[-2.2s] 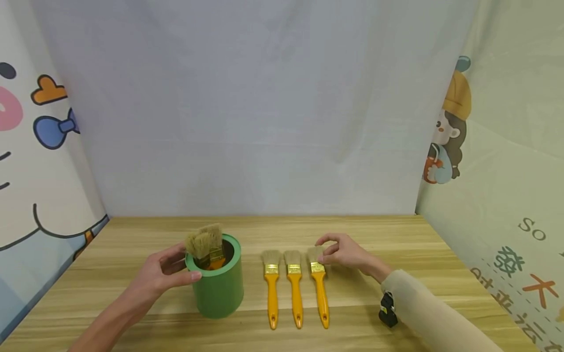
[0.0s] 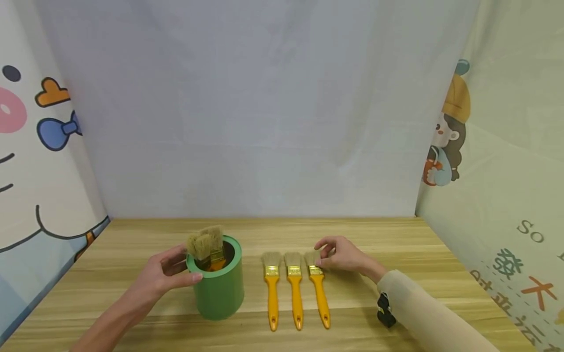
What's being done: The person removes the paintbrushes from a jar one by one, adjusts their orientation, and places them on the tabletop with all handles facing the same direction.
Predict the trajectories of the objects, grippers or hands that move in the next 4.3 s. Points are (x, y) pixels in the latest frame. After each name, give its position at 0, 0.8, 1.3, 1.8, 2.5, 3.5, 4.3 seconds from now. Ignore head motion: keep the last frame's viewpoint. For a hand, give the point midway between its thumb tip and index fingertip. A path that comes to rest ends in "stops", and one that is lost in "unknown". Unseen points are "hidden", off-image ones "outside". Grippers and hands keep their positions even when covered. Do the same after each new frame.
wide yellow-handled paintbrush: (318, 285) (319, 300) stops
right hand: (310, 252) (304, 245) (281, 248) (251, 237) (220, 232) (209, 238) (213, 233)

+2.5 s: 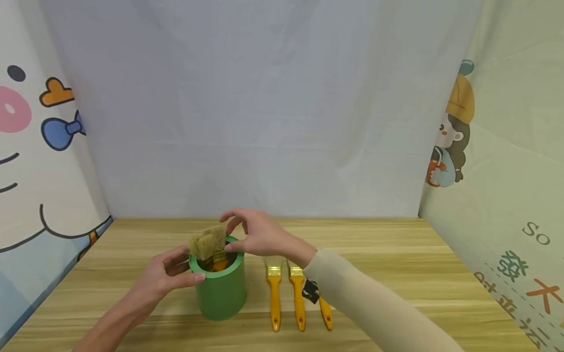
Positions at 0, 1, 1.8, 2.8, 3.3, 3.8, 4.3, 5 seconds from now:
wide yellow-handled paintbrush: (220, 261) (219, 260) (221, 261) (224, 253) (225, 246) (225, 232) (226, 218) (247, 215)
right hand: (222, 232) (212, 239) (215, 233) (219, 220) (221, 212) (223, 198) (228, 181) (251, 178)

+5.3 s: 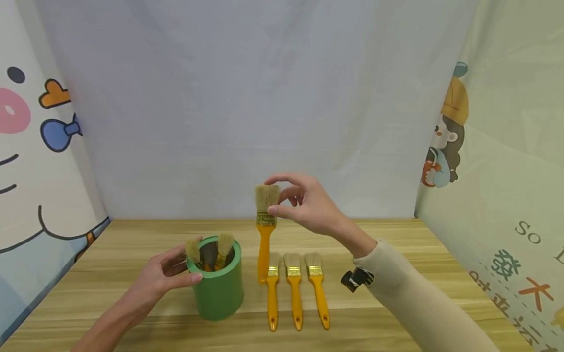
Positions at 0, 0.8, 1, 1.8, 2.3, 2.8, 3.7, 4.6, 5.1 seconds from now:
wide yellow-handled paintbrush: (265, 234) (308, 266) (319, 270) (342, 282) (342, 285) stops
right hand: (264, 197) (304, 227) (312, 230) (333, 244) (332, 249) (329, 250) stops

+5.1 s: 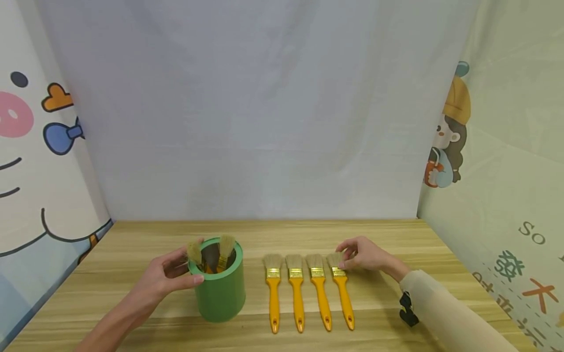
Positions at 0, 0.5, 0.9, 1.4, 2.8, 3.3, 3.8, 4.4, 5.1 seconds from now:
wide yellow-handled paintbrush: (342, 287) (341, 287) (341, 288) (338, 271) stops
right hand: (331, 255) (330, 255) (330, 255) (329, 247) (267, 259) (244, 241) (227, 240) (214, 243) (215, 241)

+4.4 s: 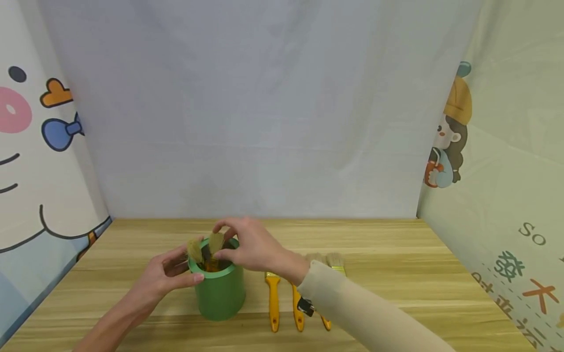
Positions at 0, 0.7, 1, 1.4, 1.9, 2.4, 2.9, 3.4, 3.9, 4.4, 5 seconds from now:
narrow yellow-handled paintbrush: (213, 261) (218, 261) (214, 263) (213, 263) (213, 263) (217, 262) (223, 253) (229, 238) (235, 217) (279, 225) (338, 264)
right hand: (214, 242) (216, 239) (212, 243) (211, 243) (210, 242) (211, 239) (218, 225) (225, 205) (236, 184) (278, 192) (331, 227)

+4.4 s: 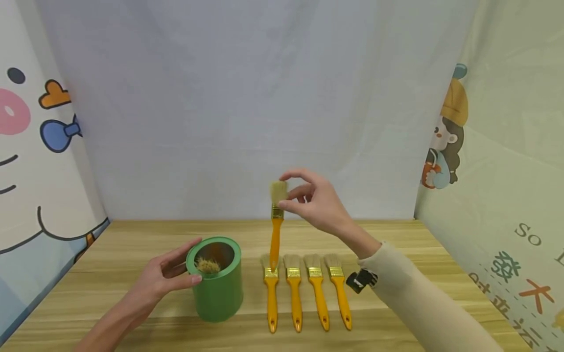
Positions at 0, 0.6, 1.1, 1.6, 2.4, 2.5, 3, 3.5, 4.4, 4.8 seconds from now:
narrow yellow-handled paintbrush: (277, 225) (336, 264) (362, 281) (363, 286) (360, 287) (360, 287) (360, 287) (360, 287) (354, 280) (354, 280)
right hand: (276, 192) (329, 227) (349, 244) (349, 254) (346, 257) (346, 257) (346, 258) (346, 257) (275, 255) (224, 259)

